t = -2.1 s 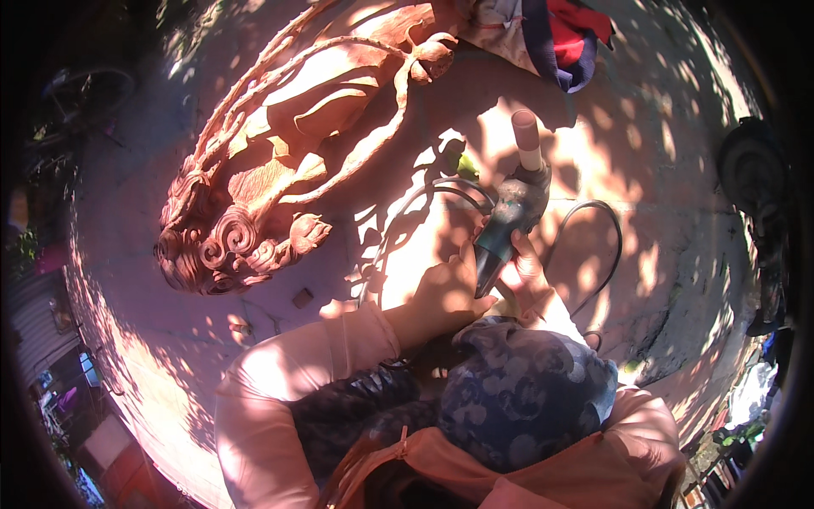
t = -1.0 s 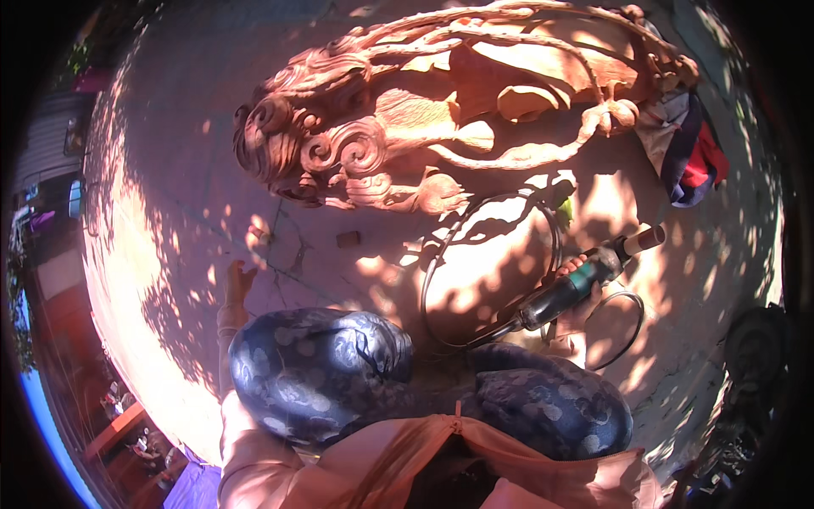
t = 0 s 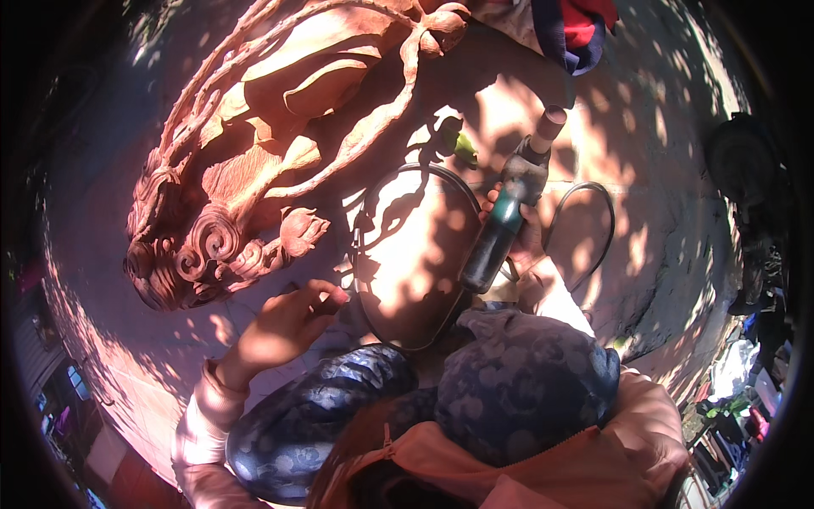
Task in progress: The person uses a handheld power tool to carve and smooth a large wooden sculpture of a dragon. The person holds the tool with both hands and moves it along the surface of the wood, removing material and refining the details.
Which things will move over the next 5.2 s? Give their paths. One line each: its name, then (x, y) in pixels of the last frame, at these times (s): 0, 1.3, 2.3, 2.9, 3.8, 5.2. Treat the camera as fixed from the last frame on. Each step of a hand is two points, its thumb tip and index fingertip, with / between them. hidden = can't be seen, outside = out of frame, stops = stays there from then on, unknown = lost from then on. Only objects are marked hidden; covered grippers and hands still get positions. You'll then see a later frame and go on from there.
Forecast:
teal and black angle grinder: (506, 214) (514, 219) (502, 196) (490, 215) (490, 214) (516, 191)
thick sanding drum attachment: (548, 129) (565, 135) (544, 122) (530, 143) (534, 151) (573, 199)
slim pink sanding attachment: (324, 298) (497, 183) (456, 164) stops
left hand: (332, 321)/(331, 295) (507, 202)/(489, 177) (516, 219)/(489, 195) (509, 207)/(490, 194) (501, 206)/(494, 191) (544, 193)/(525, 158)
right hand: (524, 209)/(499, 186) (534, 212)/(510, 186) (501, 183)/(489, 187) (487, 220)/(482, 219) (618, 144)/(627, 131) (564, 187)/(551, 210)

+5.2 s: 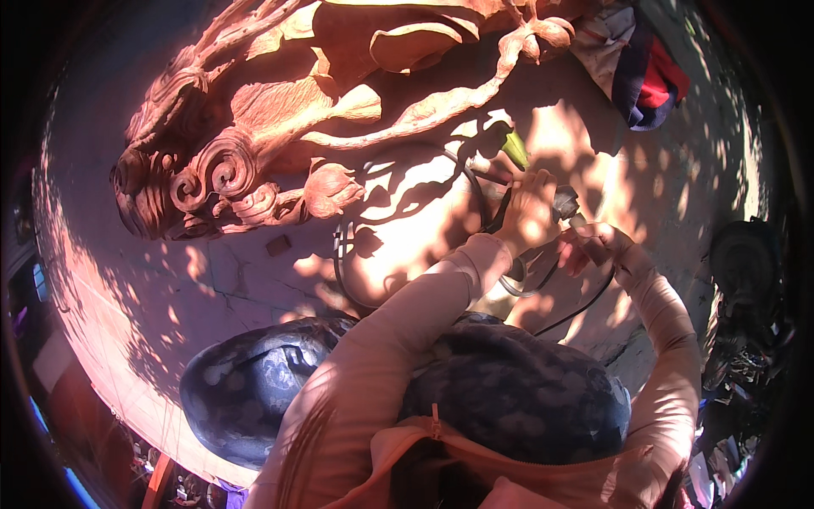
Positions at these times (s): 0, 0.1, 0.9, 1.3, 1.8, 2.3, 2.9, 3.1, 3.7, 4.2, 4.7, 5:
teal and black angle grinder: (534, 214) (539, 215) (528, 215) (540, 208) (541, 204) (540, 200) (534, 196) (529, 191) stops
thick sanding drum attachment: (589, 242) (592, 244) (575, 227) (589, 237) (582, 235) (581, 235) (573, 229) (572, 224) (573, 214) stops
left hand: (560, 225)/(554, 187) (561, 225)/(556, 188) (557, 221)/(558, 190) (548, 216)/(550, 183) (551, 214)/(546, 183) (550, 215)/(543, 185) (540, 219)/(532, 181) (539, 216)/(531, 179) (538, 207)/(524, 175) stops
right hand: (585, 228)/(564, 244) (579, 229)/(563, 244) (569, 226)/(572, 213) (578, 256)/(595, 243) (588, 240)/(585, 238) (582, 248)/(584, 241) (582, 236)/(575, 235) (573, 237)/(579, 231) (586, 227)/(580, 219) (576, 232)/(582, 214) (590, 226)/(596, 212) (584, 228)/(583, 218)

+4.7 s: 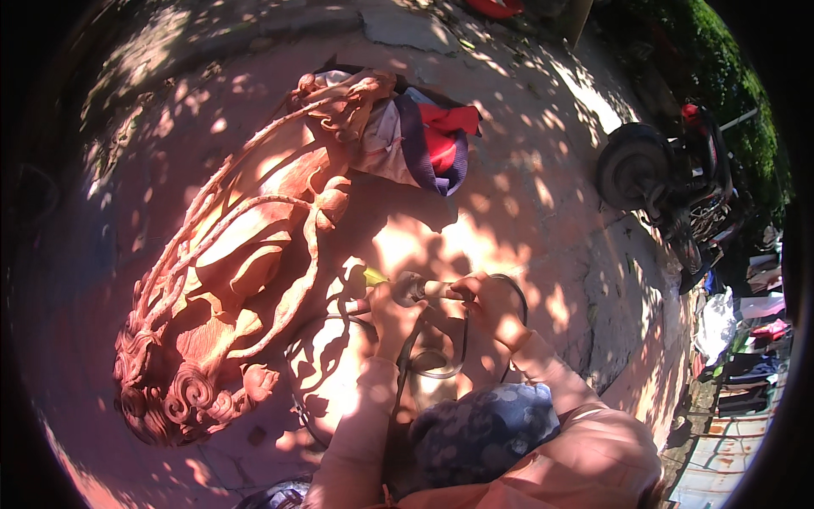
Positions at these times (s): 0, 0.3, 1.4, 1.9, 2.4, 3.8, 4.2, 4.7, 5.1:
thick sanding drum attachment: (446, 290) (446, 292) (471, 279) (435, 101) hidden hidden hidden hidden hidden
slim pink sanding attachment: (356, 307) (356, 307) (356, 307) (356, 307) (356, 307) (441, 284) stops
right hand: (459, 292)/(458, 278) (459, 295)/(457, 288) (480, 286)/(474, 270) (451, 111)/(465, 106) (370, 287)/(370, 269) (447, 290)/(446, 277) stops

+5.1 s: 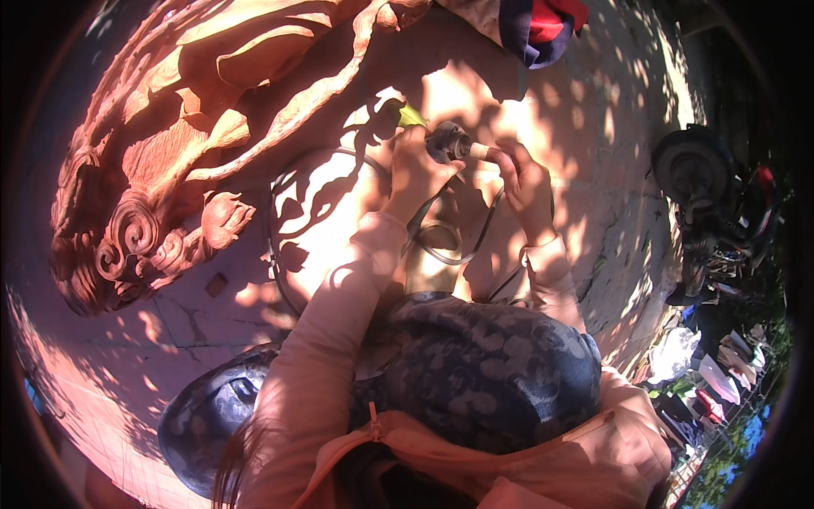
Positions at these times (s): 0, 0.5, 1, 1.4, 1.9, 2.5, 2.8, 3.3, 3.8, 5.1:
right hand: (493, 158)/(497, 148) (484, 160)/(495, 148) (487, 171)/(502, 155) (490, 174)/(503, 164) (500, 171)/(506, 158) (501, 170)/(509, 152) (502, 170)/(507, 156) (495, 163)/(499, 172) (483, 164)/(493, 163) (480, 161)/(482, 159)

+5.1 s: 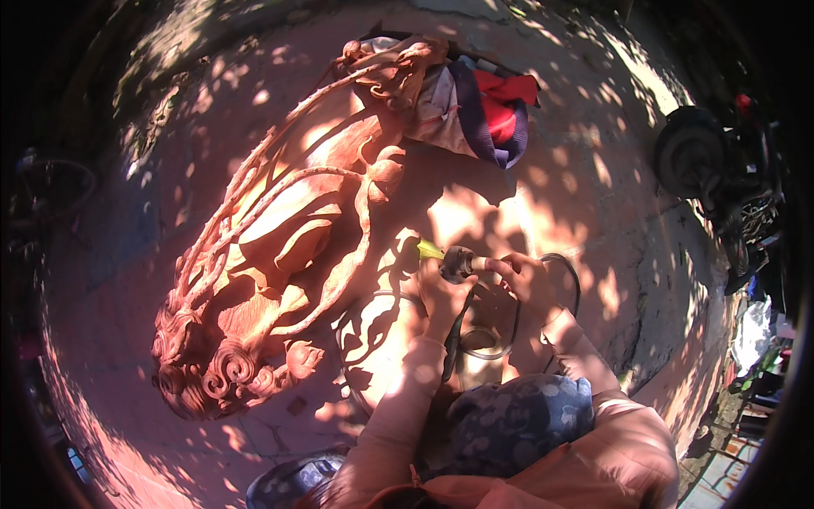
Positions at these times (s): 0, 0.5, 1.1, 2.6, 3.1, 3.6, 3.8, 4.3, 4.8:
teal and black angle grinder: (455, 268) (457, 269) (475, 270) (437, 300) (491, 276) (506, 271) (510, 272) (522, 291) (510, 302)
slim pink sanding attachment: (491, 265) (493, 266) hidden (416, 227) (478, 201) (509, 199) (502, 195) (509, 183) (483, 199)
left hand: (468, 278)/(446, 265) (473, 279)/(451, 266) (486, 278)/(465, 262) (449, 328)/(436, 302) (496, 331)/(464, 290) (533, 326)/(492, 294) (534, 339)/(486, 296) (332, 437)/(322, 426) (304, 400)/(289, 391)
right hand: (494, 268)/(496, 263) (494, 267)/(500, 266) (498, 272)/(496, 270) (473, 276)/(464, 298) (515, 260)/(474, 261) (532, 253)/(486, 246) (537, 253)/(489, 244) (553, 251)/(499, 237) (544, 263)/(489, 251)

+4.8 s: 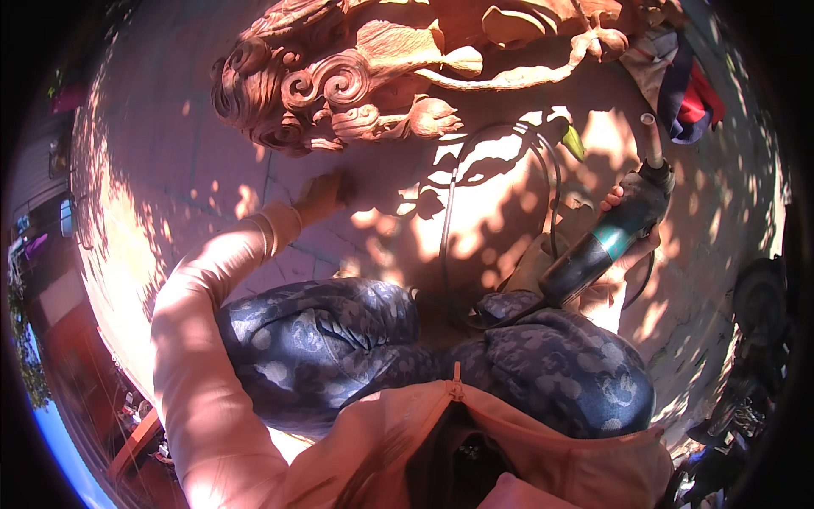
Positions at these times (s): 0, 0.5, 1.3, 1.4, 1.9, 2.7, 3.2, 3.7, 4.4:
teal and black angle grinder: (613, 238) (592, 216) (584, 213) (587, 212) (586, 212) (638, 177) (655, 131) (656, 121) (659, 125)
slim pink sanding attachment: (651, 137) (607, 115) (591, 111) (595, 109) (596, 113) (661, 93) (666, 45) (657, 34) (652, 35)
small brown sandpaper piece: (343, 188) (575, 200) (605, 213) (613, 211) (600, 208) (659, 176) (675, 125) (674, 113) (673, 114)
left hand: (346, 202)/(337, 184) (556, 211)/(558, 203) (608, 200)/(599, 196) (615, 197)/(606, 193) (596, 191)/(584, 191) (617, 229)/(613, 190) (659, 186)/(653, 152) (655, 165)/(648, 144) (666, 179)/(651, 142)
right hand: (663, 231)/(624, 183) (637, 200)/(601, 165) (613, 193)/(605, 168) (616, 191)/(608, 166) (621, 193)/(614, 168) (687, 200)/(631, 130) (691, 129)/(646, 89) (689, 112)/(650, 82) (691, 108)/(645, 86)

